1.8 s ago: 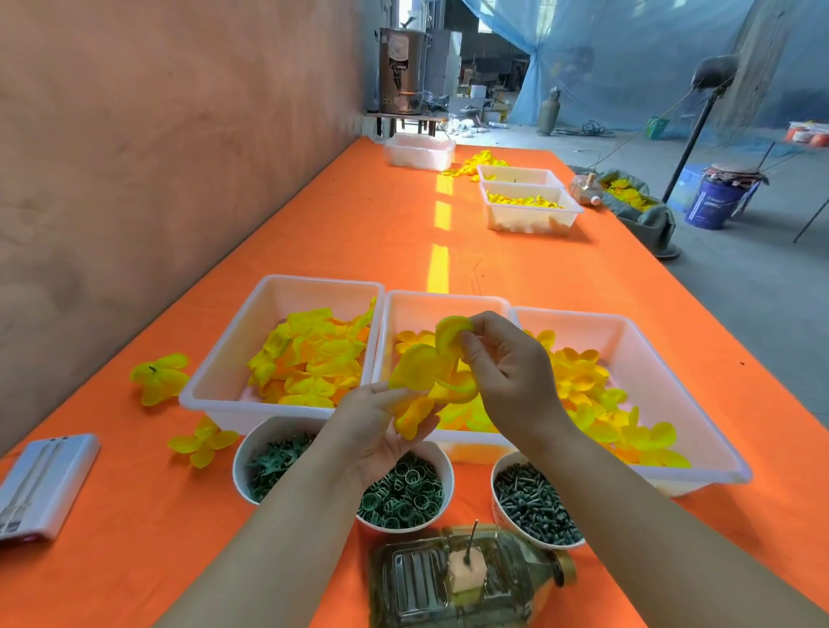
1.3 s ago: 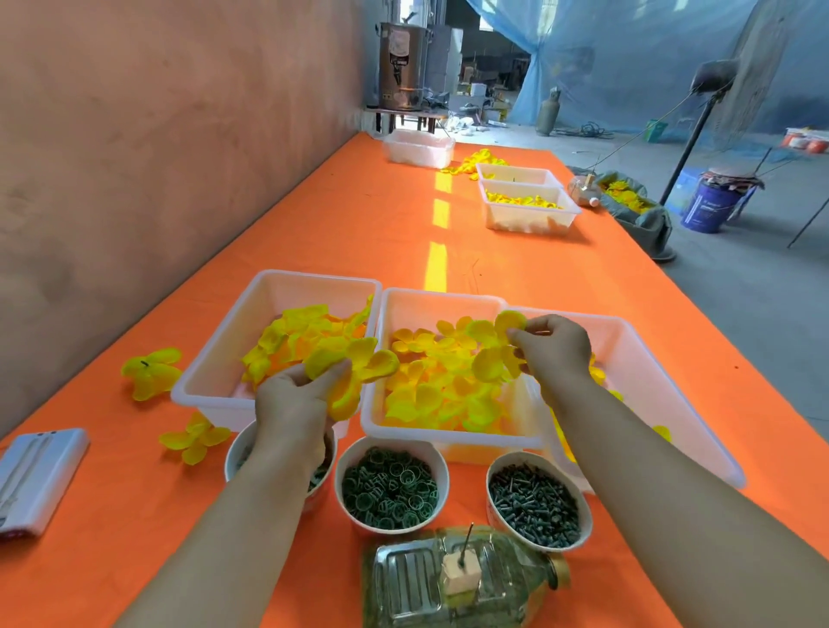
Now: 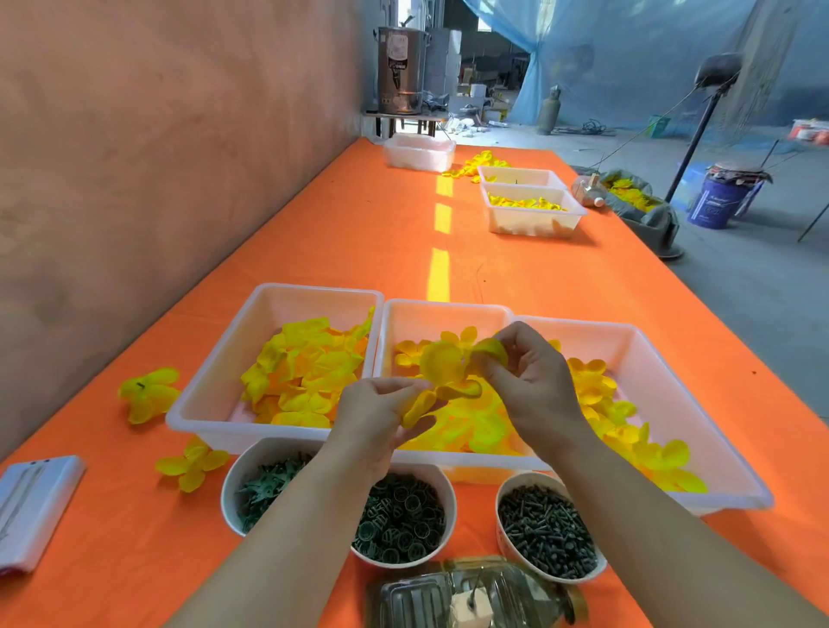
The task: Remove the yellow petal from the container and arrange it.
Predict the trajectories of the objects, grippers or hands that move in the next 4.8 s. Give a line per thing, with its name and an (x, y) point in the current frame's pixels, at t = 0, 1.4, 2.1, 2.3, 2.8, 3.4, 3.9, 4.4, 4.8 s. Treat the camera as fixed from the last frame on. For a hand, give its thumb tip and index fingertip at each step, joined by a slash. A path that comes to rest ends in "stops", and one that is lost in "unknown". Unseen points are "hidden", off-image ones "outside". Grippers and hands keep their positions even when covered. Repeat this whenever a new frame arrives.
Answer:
stack of large yellow fabric petals: hidden hidden (267, 341) (243, 323) (383, 373) (433, 395) (430, 404) (435, 440) (434, 456)
left hand: (427, 392)/(432, 394) (299, 400)/(297, 371) (289, 331)/(271, 335) (237, 318)/(227, 317) (354, 362)/(352, 350) (409, 385)/(420, 382) (441, 424)/(439, 394) (439, 409)/(433, 411) (439, 427)/(416, 421)
right hand: (473, 357)/(484, 361) (462, 371)/(463, 334) (373, 383)/(376, 361) (377, 388)/(379, 367) (398, 351)/(394, 371) (470, 374)/(454, 381) (444, 380)/(445, 380) (436, 402)/(427, 378) (443, 414)/(445, 404)

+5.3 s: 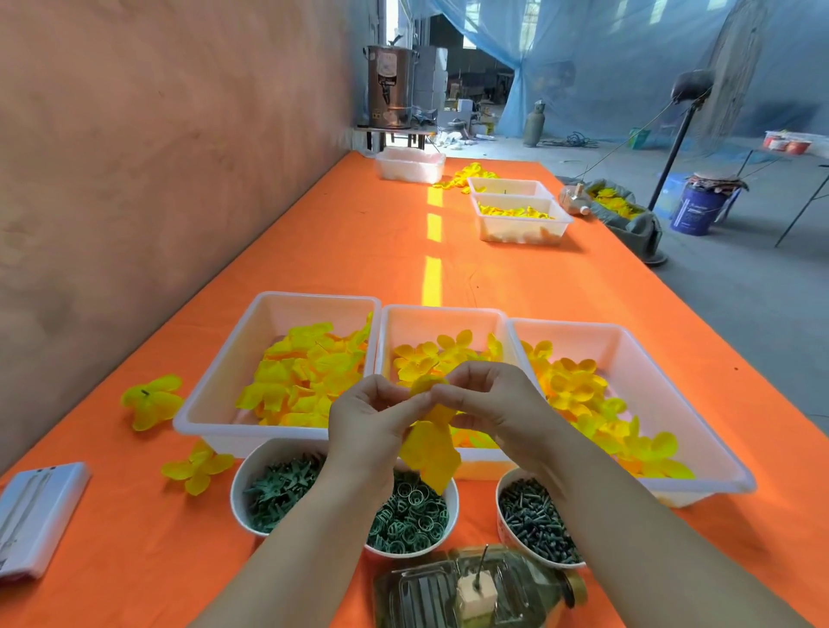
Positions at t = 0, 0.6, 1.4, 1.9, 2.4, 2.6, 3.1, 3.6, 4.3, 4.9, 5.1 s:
stack of large yellow fabric petals: (431, 440) (443, 433) (435, 422) (416, 404) (326, 359) (257, 372) (286, 413) (384, 415) (405, 410) (324, 409) (315, 408)
yellow fabric petal: hidden hidden hidden hidden (410, 353) (444, 341) hidden hidden hidden hidden hidden
left hand: (434, 395)/(406, 404) (434, 400)/(426, 400) (422, 392)/(412, 396) (390, 383)/(378, 392) (286, 350)/(282, 356) (235, 361)/(233, 363) (266, 372)/(250, 374) (378, 371)/(354, 364) (379, 385)/(366, 375) (302, 383)/(289, 368) (295, 387)/(283, 377)
right hand: (428, 391)/(444, 393) (434, 381)/(430, 387) (444, 375)/(440, 389) (432, 369)/(418, 366) (437, 333)/(424, 345) (450, 310)/(438, 319) (319, 331)/(347, 326) (376, 375)/(400, 376) (432, 340)/(419, 352) (364, 356)/(363, 333) (329, 364)/(331, 354)

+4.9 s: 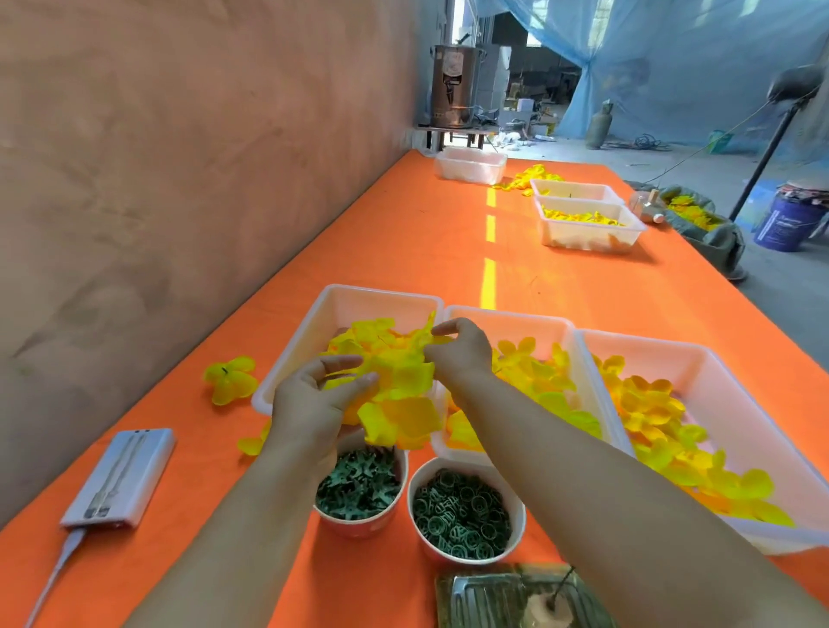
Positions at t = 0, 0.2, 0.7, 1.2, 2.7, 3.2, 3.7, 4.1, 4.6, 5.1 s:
stack of large yellow fabric petals: (395, 404) (386, 402) (403, 398) (393, 401) (362, 394) (359, 399) (391, 384) (402, 410) (366, 387) (360, 397)
left hand: (377, 376)/(364, 361) (369, 380)/(357, 369) (385, 362)/(380, 365) (377, 368)/(368, 381) (339, 353)/(337, 355) (350, 395)/(343, 353) (370, 371)/(374, 363) (408, 378)/(389, 389) (348, 392)/(350, 386) (353, 386)/(351, 373)
right hand: (431, 355)/(432, 332) (397, 360)/(398, 350) (389, 367)/(406, 367) (409, 333)/(404, 337) (356, 369)/(373, 374) (377, 326)/(406, 318) (389, 374)/(395, 365) (382, 368)/(397, 373) (418, 285)/(416, 291) (386, 323)/(406, 292)

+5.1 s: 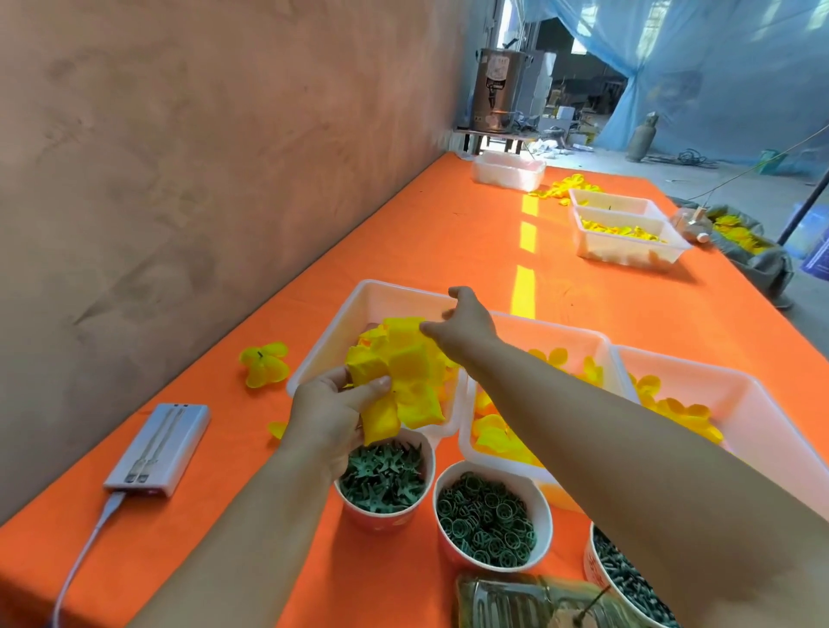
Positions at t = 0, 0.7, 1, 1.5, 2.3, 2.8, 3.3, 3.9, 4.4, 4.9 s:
stack of large yellow fabric petals: (395, 392) (426, 391) (415, 381) (365, 385) (408, 410) (417, 398) (424, 404) (403, 401) (371, 408) (372, 403)
left hand: (389, 381)/(387, 368) (416, 370)/(418, 373) (404, 363)/(413, 369) (348, 371)/(355, 367) (406, 379)/(407, 379) (406, 377)/(394, 379) (412, 381)/(395, 372) (399, 386)/(408, 393) (360, 406)/(371, 388) (351, 371)/(359, 377)
right hand: (423, 322)/(444, 292) (403, 339)/(420, 361) (413, 323)/(415, 335) (396, 312)/(398, 319) (370, 370)/(397, 368) (405, 371)/(404, 367) (411, 353)/(417, 353) (412, 355)/(410, 353) (431, 310)/(429, 305) (423, 337)/(443, 307)

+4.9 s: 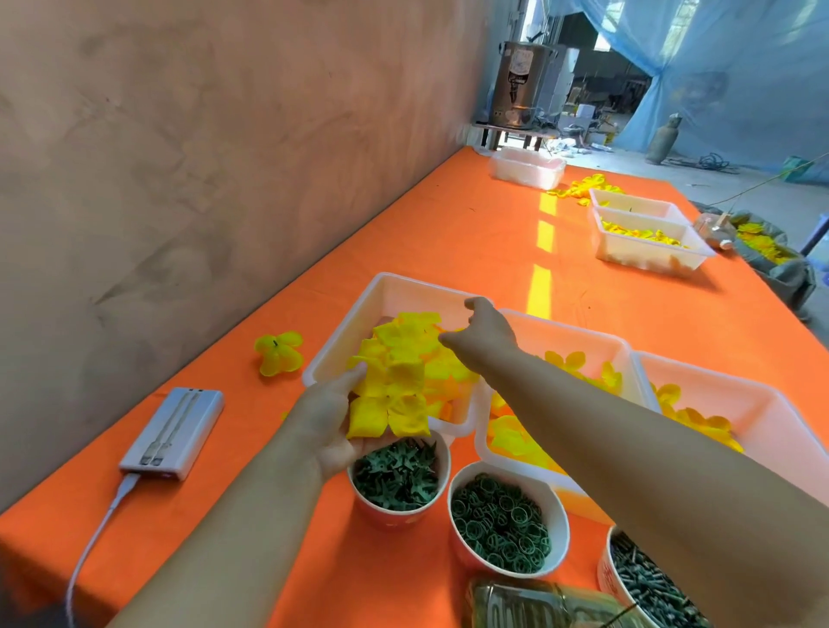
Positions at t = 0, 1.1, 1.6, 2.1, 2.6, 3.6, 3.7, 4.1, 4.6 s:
stack of large yellow fabric petals: (389, 399) (406, 397) (397, 394) (390, 391) (416, 405) (416, 385) (412, 374) (363, 377) (389, 379)
right hand: (442, 335)/(463, 305) (404, 364)/(392, 337) (421, 338)/(428, 334) (442, 341)/(462, 327) (392, 376)/(424, 366) (420, 333)/(410, 328) (421, 329)/(417, 328) (462, 293)/(457, 295) (412, 309)/(419, 313)

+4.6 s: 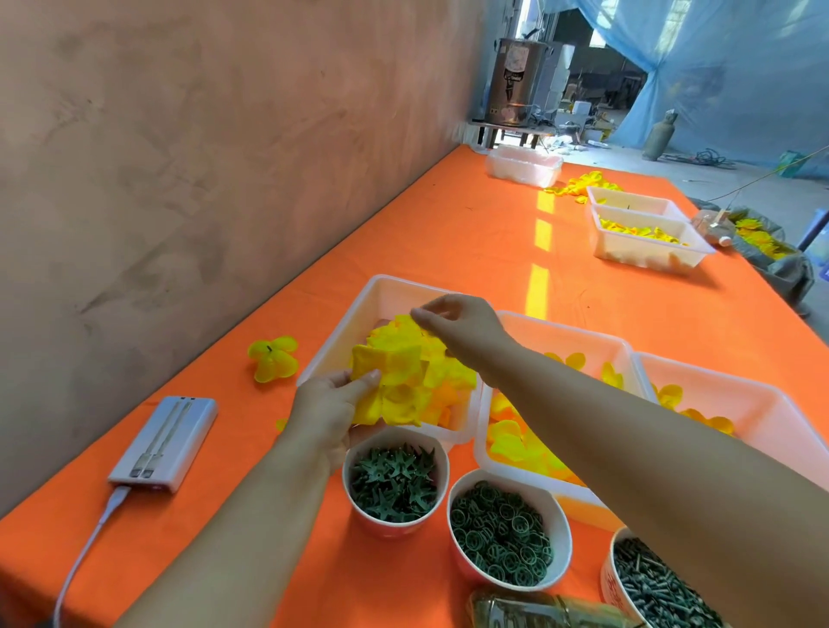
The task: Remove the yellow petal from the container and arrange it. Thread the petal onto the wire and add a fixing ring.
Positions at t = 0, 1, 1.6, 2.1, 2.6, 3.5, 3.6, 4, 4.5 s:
stack of large yellow fabric petals: (386, 385) (364, 391) (352, 347) (342, 366) stops
left hand: (379, 372)/(383, 372) (369, 391)/(368, 374) (359, 349)/(338, 316) (436, 405)/(451, 363) (448, 334)/(417, 289) (513, 496)/(530, 473) (511, 521)/(540, 503) (513, 535)/(541, 528) (513, 528)/(540, 522)
right hand: (408, 313)/(415, 317) (427, 314)/(425, 325) (504, 367)/(483, 355) (574, 371)/(556, 368) (647, 410)/(626, 406) outside/(703, 604) outside (798, 520)/(800, 507) (702, 528)/(741, 528)

